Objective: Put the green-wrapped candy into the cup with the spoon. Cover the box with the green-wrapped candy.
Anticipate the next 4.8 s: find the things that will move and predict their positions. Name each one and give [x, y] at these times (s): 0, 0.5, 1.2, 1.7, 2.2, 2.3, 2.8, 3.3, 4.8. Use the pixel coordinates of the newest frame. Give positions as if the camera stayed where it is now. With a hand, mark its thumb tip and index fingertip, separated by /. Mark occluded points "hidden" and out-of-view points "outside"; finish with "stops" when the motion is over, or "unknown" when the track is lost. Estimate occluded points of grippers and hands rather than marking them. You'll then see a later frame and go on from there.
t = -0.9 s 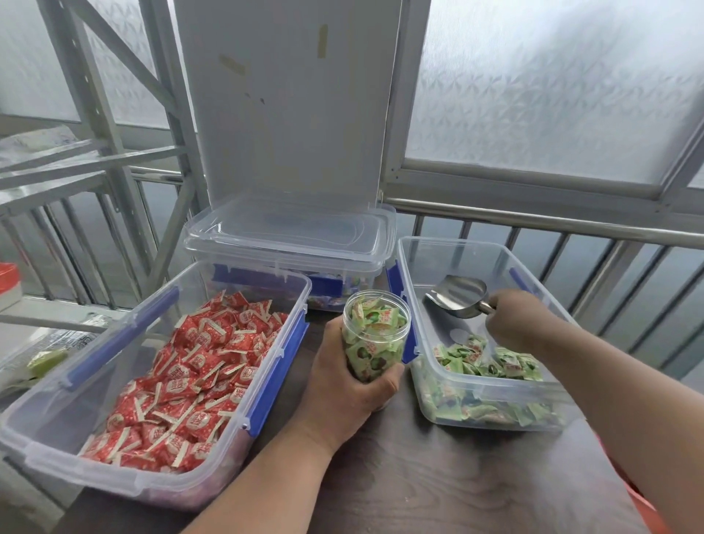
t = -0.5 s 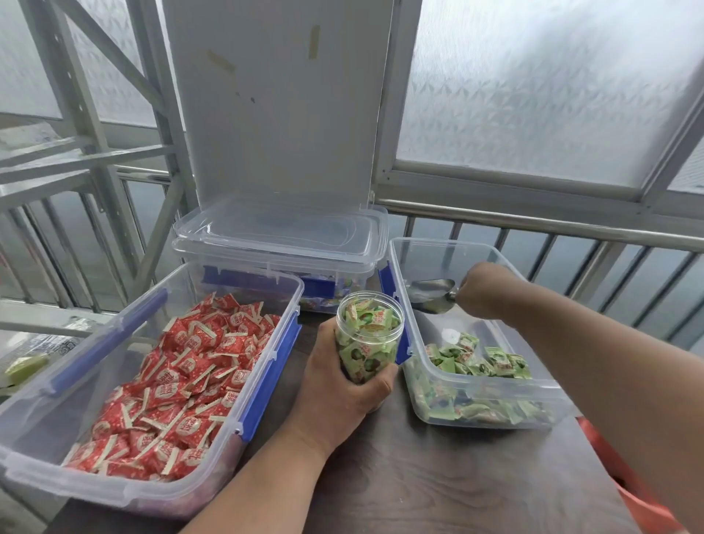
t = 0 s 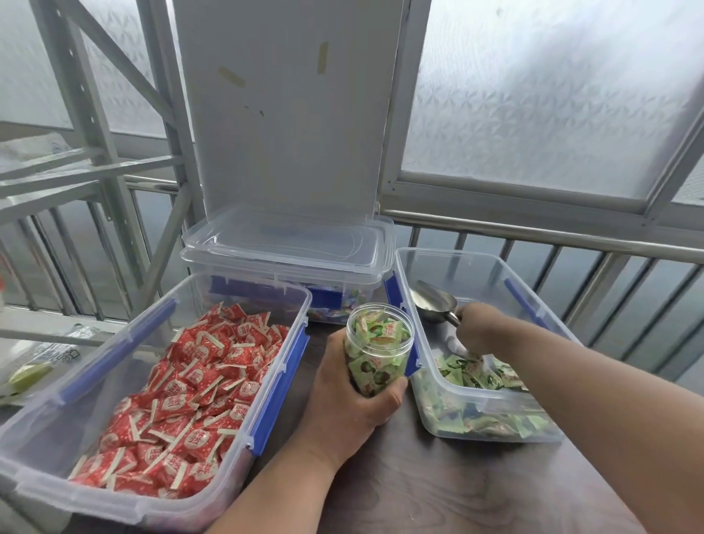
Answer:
metal scoop: [435, 303] [449, 256] [417, 281] [443, 264] [481, 327] [475, 329] [457, 327] [462, 331] [462, 331]
clear plastic cup: [377, 352] [371, 357] [388, 377] [393, 367] [400, 363] [397, 368] [386, 361] [402, 375] [453, 435]
clear plastic box lid: [289, 240] [289, 240] [289, 240] [289, 240] [289, 240] [289, 240] [289, 240] [289, 240] [399, 174]
scoopful of green-wrapped candy: hidden [455, 269] [415, 314] hidden hidden hidden hidden hidden hidden
left hand: [403, 380]/[369, 337] [396, 385]/[370, 340] [404, 382]/[385, 307] [394, 370]/[401, 334] [399, 375]/[395, 313] [403, 379]/[378, 305] [404, 390]/[363, 323] [406, 371]/[338, 289] [372, 176]/[370, 172]
right hand: [471, 336]/[468, 338] [503, 281]/[488, 278] [498, 300]/[472, 280] [526, 291]/[504, 269] [530, 344]/[516, 331] [528, 350]/[511, 332] [486, 350]/[475, 351] [499, 342]/[496, 353] [559, 168]/[581, 116]

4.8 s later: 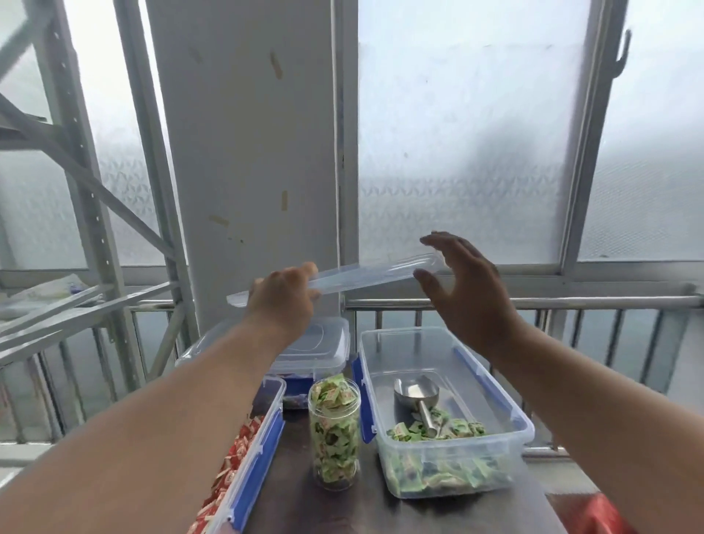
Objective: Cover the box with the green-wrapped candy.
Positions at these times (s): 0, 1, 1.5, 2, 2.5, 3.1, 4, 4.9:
clear plastic box lid: [341, 279] [455, 289] [432, 354] [442, 374] [445, 375] [451, 375] [453, 372] [417, 346]
clear box of green candy: [438, 416] [438, 416] [438, 416] [438, 416] [438, 416] [458, 426] [459, 421] [425, 384]
left hand: [314, 288]/[313, 285] [428, 341]/[388, 305] [432, 409]/[398, 375] [434, 409]/[402, 387] [431, 411]/[399, 386] [432, 407]/[385, 384] [431, 400]/[402, 401] [394, 370]/[395, 362]
right hand: [421, 273]/[425, 242] [526, 323]/[529, 338] [501, 386]/[506, 408] [511, 407]/[523, 433] [515, 412]/[523, 432] [520, 411]/[528, 401] [523, 403]/[526, 390] [475, 357]/[476, 358]

